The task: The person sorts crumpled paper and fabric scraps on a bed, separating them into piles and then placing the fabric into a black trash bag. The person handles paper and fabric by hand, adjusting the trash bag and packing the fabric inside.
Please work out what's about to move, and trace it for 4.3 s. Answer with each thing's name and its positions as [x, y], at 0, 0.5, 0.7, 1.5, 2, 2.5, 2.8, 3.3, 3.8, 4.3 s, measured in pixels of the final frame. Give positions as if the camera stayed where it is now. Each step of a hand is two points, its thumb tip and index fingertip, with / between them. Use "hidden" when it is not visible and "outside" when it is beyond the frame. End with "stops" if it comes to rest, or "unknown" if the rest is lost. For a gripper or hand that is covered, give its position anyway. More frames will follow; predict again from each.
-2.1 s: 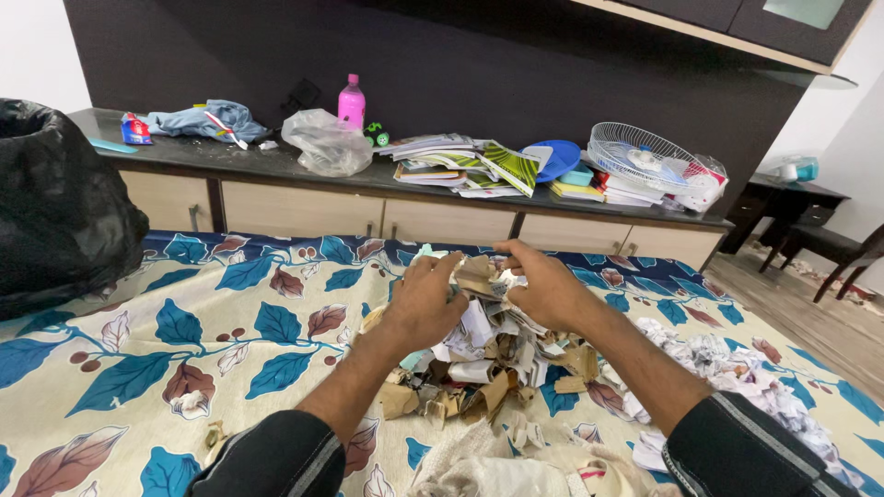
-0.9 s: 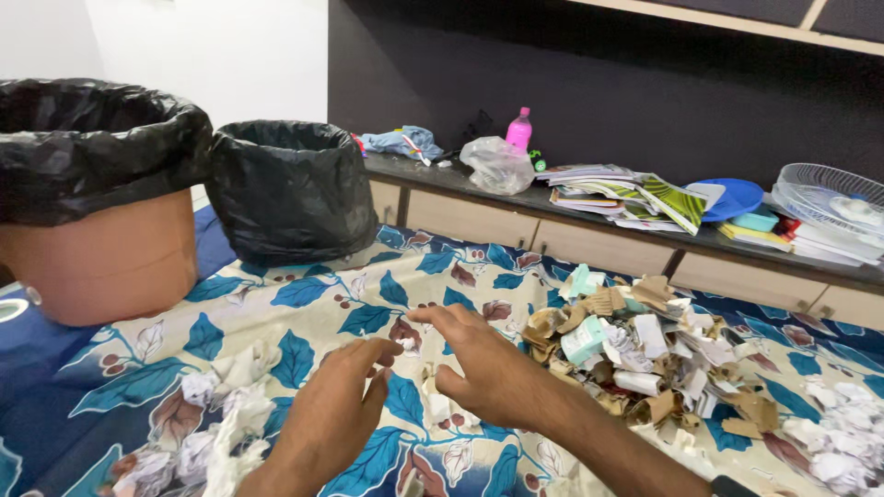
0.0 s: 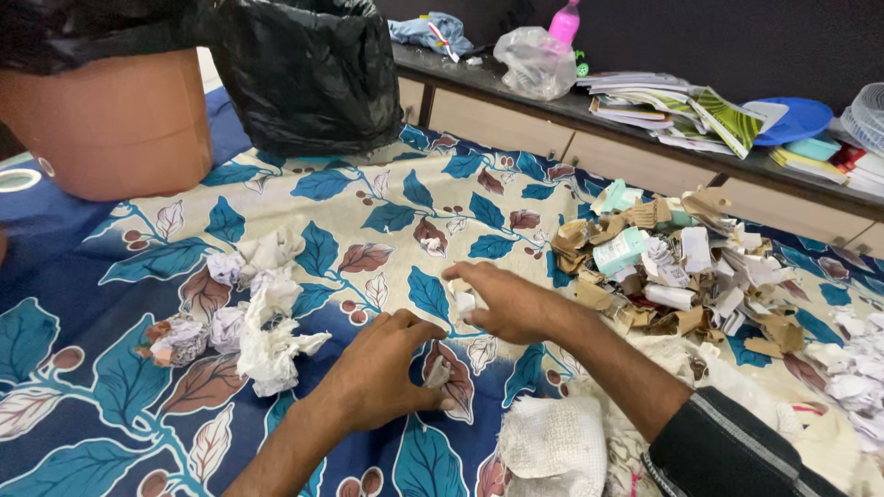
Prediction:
small grey cardboard scrap: [438, 373] [441, 353] [439, 351] [449, 283] [485, 268] [598, 221] hidden hidden hidden hidden
folded whitish cardboard scrap: [464, 300] [464, 301] [460, 305] [482, 265] [511, 269] [618, 212] [619, 218] hidden hidden hidden
left hand: [439, 398]/[444, 334] [434, 344]/[430, 338] [436, 341]/[441, 322] [455, 289]/[447, 286] [490, 266]/[473, 268] [592, 226]/[592, 218] [610, 235]/[604, 217] [551, 245]/[554, 230] [461, 281]/[470, 253] [441, 287]/[444, 284]
right hand: [466, 318]/[446, 275] [465, 325]/[454, 272] [458, 326]/[442, 293] [476, 283]/[474, 267] [484, 291]/[481, 267] [623, 226]/[614, 206] [645, 235]/[634, 214] [638, 212]/[629, 201] [511, 296]/[505, 273] [489, 328]/[483, 318]

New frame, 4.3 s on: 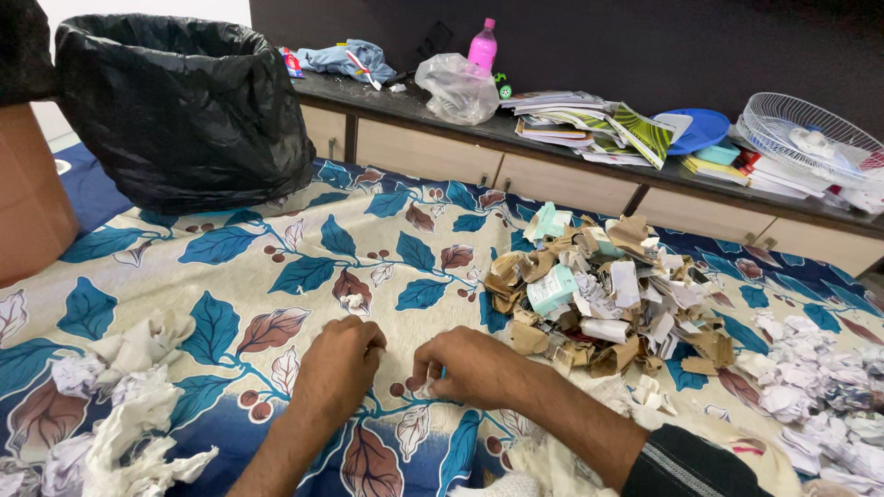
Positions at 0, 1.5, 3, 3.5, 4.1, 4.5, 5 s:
small white paper wad: [352, 301] [550, 282] [860, 364] [853, 375] hidden hidden hidden
left hand: [373, 351]/[377, 347] [554, 288]/[550, 258] [854, 391]/[831, 358] [817, 401]/[807, 377] [761, 329]/[757, 322] [595, 290]/[595, 280] [345, 370]/[348, 349]
right hand: [429, 397]/[421, 385] [567, 269]/[568, 264] outside/[875, 360] outside/[883, 364] [803, 338]/[782, 324] [628, 336]/[605, 307] [378, 401]/[361, 363]

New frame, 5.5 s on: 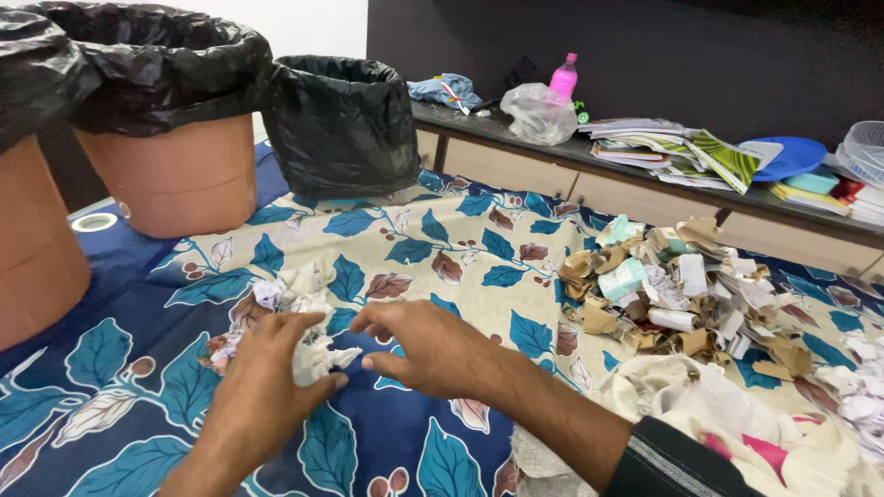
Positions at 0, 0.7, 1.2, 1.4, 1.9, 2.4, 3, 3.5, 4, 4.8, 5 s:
crumpled white tissue: [318, 359] [367, 371] [397, 364] [401, 359] [427, 347] [432, 323] [559, 306] [783, 338] outside outside outside
crumpled paper ball: [328, 386] [338, 391] [368, 392] [362, 421] [350, 464] stops
left hand: [340, 379]/[319, 313] [349, 410]/[359, 363] [358, 392]/[371, 361] [353, 396]/[372, 372] [414, 373]/[408, 316] [428, 345]/[407, 330] [524, 317]/[525, 311] [753, 331]/[749, 323] outside outside outside
right hand: [369, 366]/[358, 329] [375, 421]/[360, 327] [414, 350]/[395, 351] [429, 342]/[416, 344] [421, 331]/[422, 332] [451, 339]/[417, 294] [585, 317]/[552, 290] [828, 359]/[782, 329] outside outside outside

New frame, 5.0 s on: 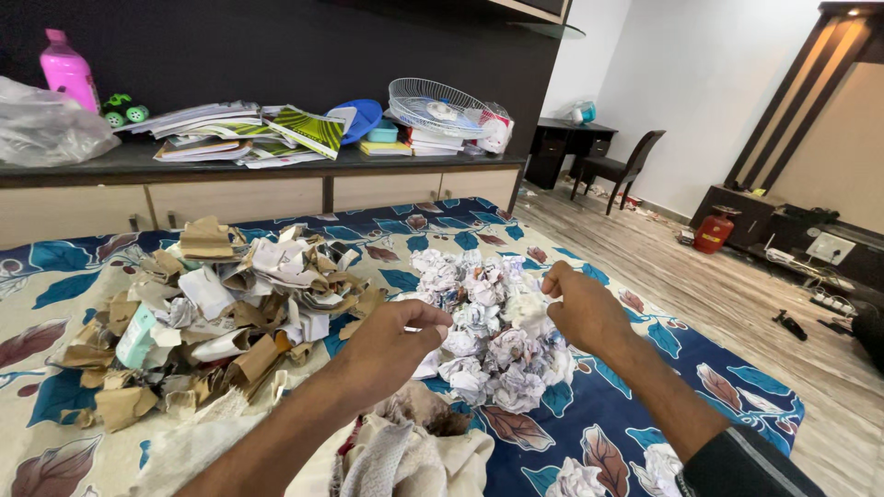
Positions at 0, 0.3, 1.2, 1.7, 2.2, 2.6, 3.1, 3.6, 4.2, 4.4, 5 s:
left hand: [445, 332]/[449, 327] [409, 339]/[417, 332] outside unknown
right hand: [556, 309]/[552, 290] [541, 301]/[536, 285] outside outside unknown

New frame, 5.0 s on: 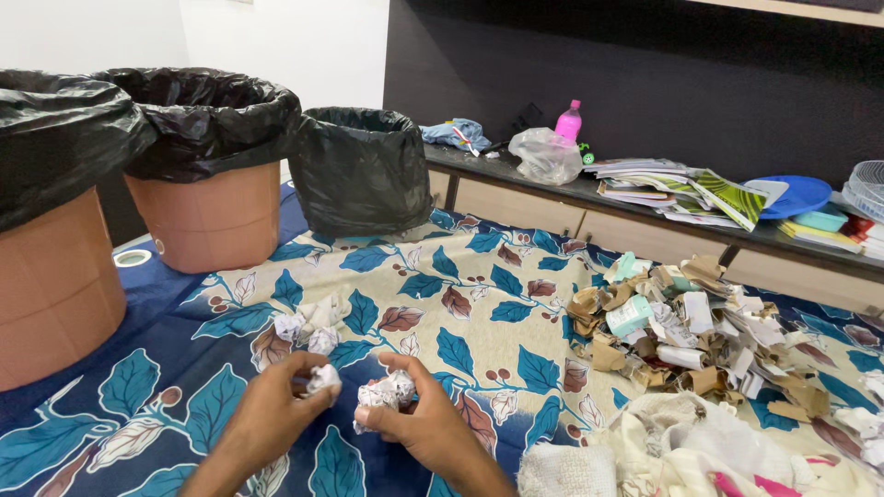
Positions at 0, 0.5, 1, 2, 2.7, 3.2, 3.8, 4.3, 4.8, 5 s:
crumpled paper ball: [395, 388] [397, 391] [450, 362] [859, 402] outside outside hidden hidden hidden hidden
crumpled paper ball with orange patch: [372, 405] [378, 404] [433, 381] [840, 421] outside hidden hidden hidden hidden hidden
crumpled lined paper ball: [322, 380] [363, 380] [426, 354] [824, 382] outside hidden hidden hidden hidden hidden
left hand: [338, 387]/[327, 367] [360, 385]/[366, 369] [405, 368]/[420, 340] [803, 407]/[794, 374] outside outside/[854, 406] [875, 446]/[820, 441] [867, 444]/[828, 437] [842, 427]/[822, 424] [840, 426]/[814, 423]
right hand: [360, 413]/[376, 363] [357, 424]/[362, 385] [398, 398]/[423, 331] [834, 418]/[799, 365] outside outside outside outside outside outside

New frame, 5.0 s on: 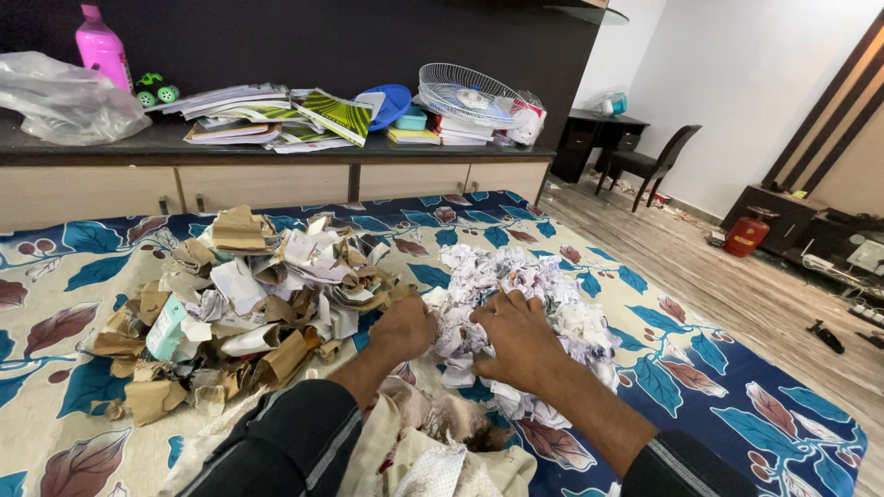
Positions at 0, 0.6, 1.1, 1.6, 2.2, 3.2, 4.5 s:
left hand: [434, 316]/[424, 319] [391, 300]/[387, 296] outside outside unknown
right hand: [482, 369]/[475, 321] [417, 338]/[414, 280] [56, 412]/[21, 312] outside outside outside outside

